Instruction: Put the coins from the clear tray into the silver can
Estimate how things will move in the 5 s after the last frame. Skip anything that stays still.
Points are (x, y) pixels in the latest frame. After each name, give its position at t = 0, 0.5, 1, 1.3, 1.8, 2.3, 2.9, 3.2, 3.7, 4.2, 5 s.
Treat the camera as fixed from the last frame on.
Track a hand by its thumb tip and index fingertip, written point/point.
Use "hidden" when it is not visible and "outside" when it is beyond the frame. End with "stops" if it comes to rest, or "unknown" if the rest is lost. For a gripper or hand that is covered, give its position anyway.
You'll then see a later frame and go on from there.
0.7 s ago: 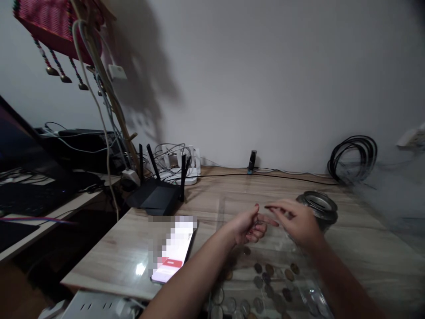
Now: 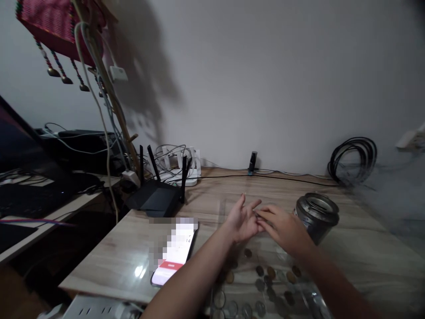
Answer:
handful of coins: (257, 217) (322, 202) hidden hidden hidden hidden hidden hidden hidden hidden hidden
left hand: (245, 195)/(265, 202) (245, 196)/(253, 197) (232, 249)/(233, 248) (230, 252)/(232, 248) (229, 251)/(232, 241) (221, 231)/(229, 228) (208, 242)/(213, 244) (206, 247)/(212, 247) (205, 249)/(211, 250) stops
right hand: (260, 221)/(254, 218) (323, 201)/(326, 205) (299, 209)/(295, 209) (249, 254)/(244, 245) (303, 203)/(301, 202) (310, 201)/(308, 200) (225, 236)/(225, 233) (225, 241)/(222, 238) (223, 254)/(223, 252) (228, 265)/(226, 255) (226, 285)/(221, 272)

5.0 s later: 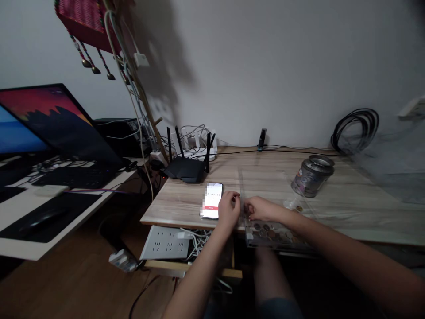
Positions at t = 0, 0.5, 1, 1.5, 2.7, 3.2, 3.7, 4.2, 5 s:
handful of coins: hidden hidden hidden hidden hidden hidden hidden (265, 231) (279, 196)
right hand: (252, 219)/(247, 213) (250, 224)/(247, 218) (254, 230)/(254, 228) (258, 214)/(259, 214) (318, 163)/(313, 162) (292, 185)/(286, 184) (256, 238)/(251, 235) (280, 239)/(263, 234) (280, 200)/(278, 201)

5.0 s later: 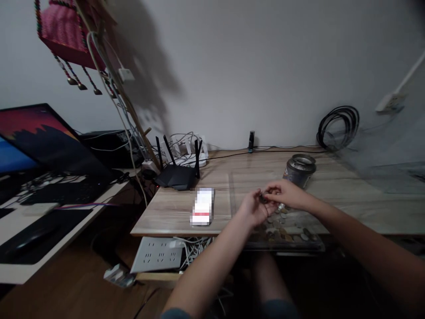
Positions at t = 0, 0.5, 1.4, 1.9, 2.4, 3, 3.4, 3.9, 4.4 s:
handful of coins: (263, 197) (273, 192) (280, 189) (299, 157) hidden hidden hidden hidden hidden
left hand: (261, 191)/(268, 191) (275, 188)/(279, 185) (264, 181)/(278, 183) (267, 185)/(272, 184) (263, 211)/(265, 208) (263, 211)/(261, 208) (263, 209)/(263, 210) (259, 210)/(259, 207) (262, 204)/(263, 205)
right hand: (264, 201)/(263, 202) (302, 160)/(303, 160) (289, 166)/(285, 169) (292, 164)/(291, 165) (272, 200)/(270, 200) (301, 156)/(300, 157) (276, 190)/(273, 192) (278, 188)/(276, 191) (297, 156)/(298, 157)

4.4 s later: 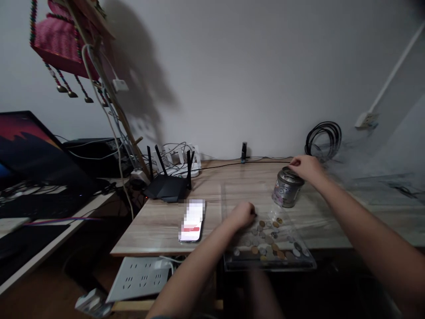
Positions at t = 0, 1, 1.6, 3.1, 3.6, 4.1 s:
left hand: (253, 217)/(254, 217) (263, 202)/(266, 199) (231, 224)/(233, 221) (263, 257)/(269, 246) (263, 260)/(270, 264) (265, 219)/(271, 227)
right hand: (286, 169)/(287, 169) (286, 169)/(284, 169) (265, 209)/(262, 208) (294, 254)/(282, 250) (298, 251)/(297, 256) (267, 226)/(266, 225)

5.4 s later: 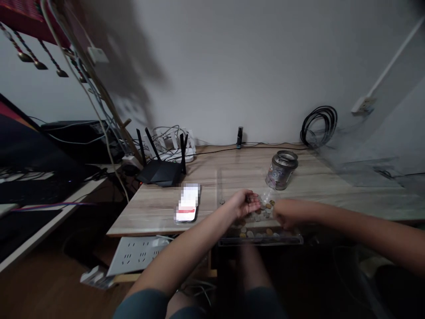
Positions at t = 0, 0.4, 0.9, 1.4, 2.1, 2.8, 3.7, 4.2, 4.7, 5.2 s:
handful of coins: (250, 200) (248, 201) hidden hidden (256, 167) (253, 171) stops
left hand: (251, 194)/(257, 195) (251, 197)/(254, 197) (261, 215)/(257, 211) (257, 217)/(257, 219) (258, 162)/(256, 164) (254, 169)/(260, 166) (253, 169)/(256, 166) (255, 169)/(260, 165) (255, 171)/(260, 167) (249, 162)/(259, 165)
right hand: (284, 220)/(282, 223) (273, 206)/(269, 204) (274, 212)/(269, 210) (273, 195)/(273, 196) (257, 162)/(254, 162) (287, 151)/(286, 152) (289, 153)/(289, 156) unknown

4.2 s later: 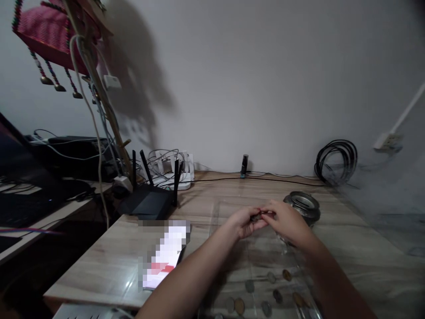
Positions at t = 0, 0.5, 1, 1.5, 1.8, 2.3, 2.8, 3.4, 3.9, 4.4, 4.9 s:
left hand: (260, 212)/(266, 208) (261, 216)/(267, 211) (252, 201)/(265, 208) (252, 200)/(266, 209) (246, 194)/(265, 203) (248, 199)/(264, 206) (247, 196)/(262, 204) (248, 192)/(263, 196) (271, 272)/(273, 271) (270, 278)/(266, 280) (271, 269)/(274, 269)

